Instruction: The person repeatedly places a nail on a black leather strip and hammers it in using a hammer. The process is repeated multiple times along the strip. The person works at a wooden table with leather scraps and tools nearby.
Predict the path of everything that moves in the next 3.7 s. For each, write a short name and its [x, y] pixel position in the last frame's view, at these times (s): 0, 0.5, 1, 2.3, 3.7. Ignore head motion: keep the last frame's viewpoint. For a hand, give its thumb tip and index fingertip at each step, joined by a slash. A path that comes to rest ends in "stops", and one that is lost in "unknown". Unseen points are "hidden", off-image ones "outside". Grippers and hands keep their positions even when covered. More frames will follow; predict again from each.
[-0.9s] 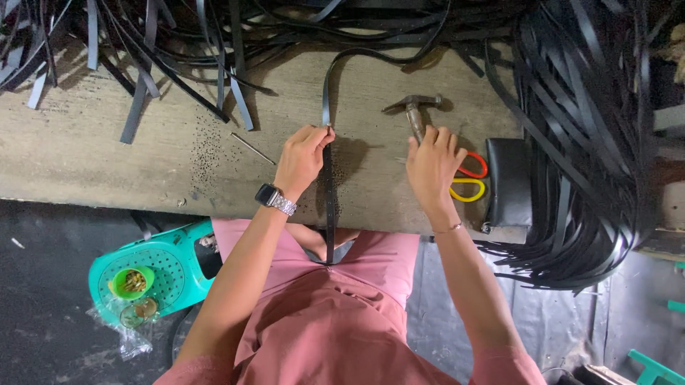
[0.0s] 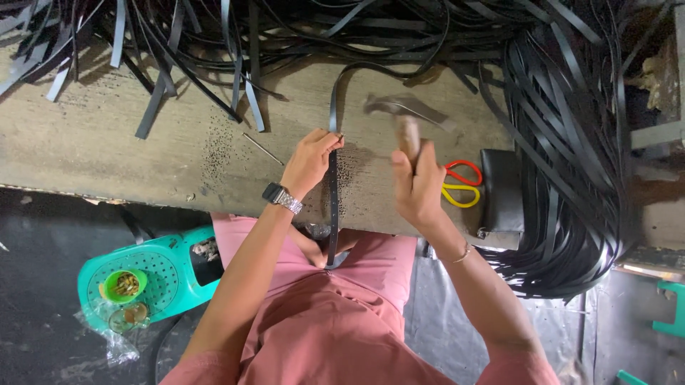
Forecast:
wooden-handled hammer: [408, 126] [363, 141] [369, 149] [425, 136] [425, 136]
black leather strip with holes: [334, 115] [334, 111] [334, 121] [337, 119] [345, 136]
metal hole punch: [340, 137] hidden hidden [342, 139] [254, 166]
left hand: [339, 143]/[336, 151] [342, 145]/[338, 150] [342, 151]/[338, 156] [345, 144]/[343, 146] [347, 203]/[360, 208]
right hand: [389, 155]/[403, 161] [364, 161]/[378, 170] [372, 172]/[386, 178] [334, 168]/[357, 133] [368, 219]/[367, 212]

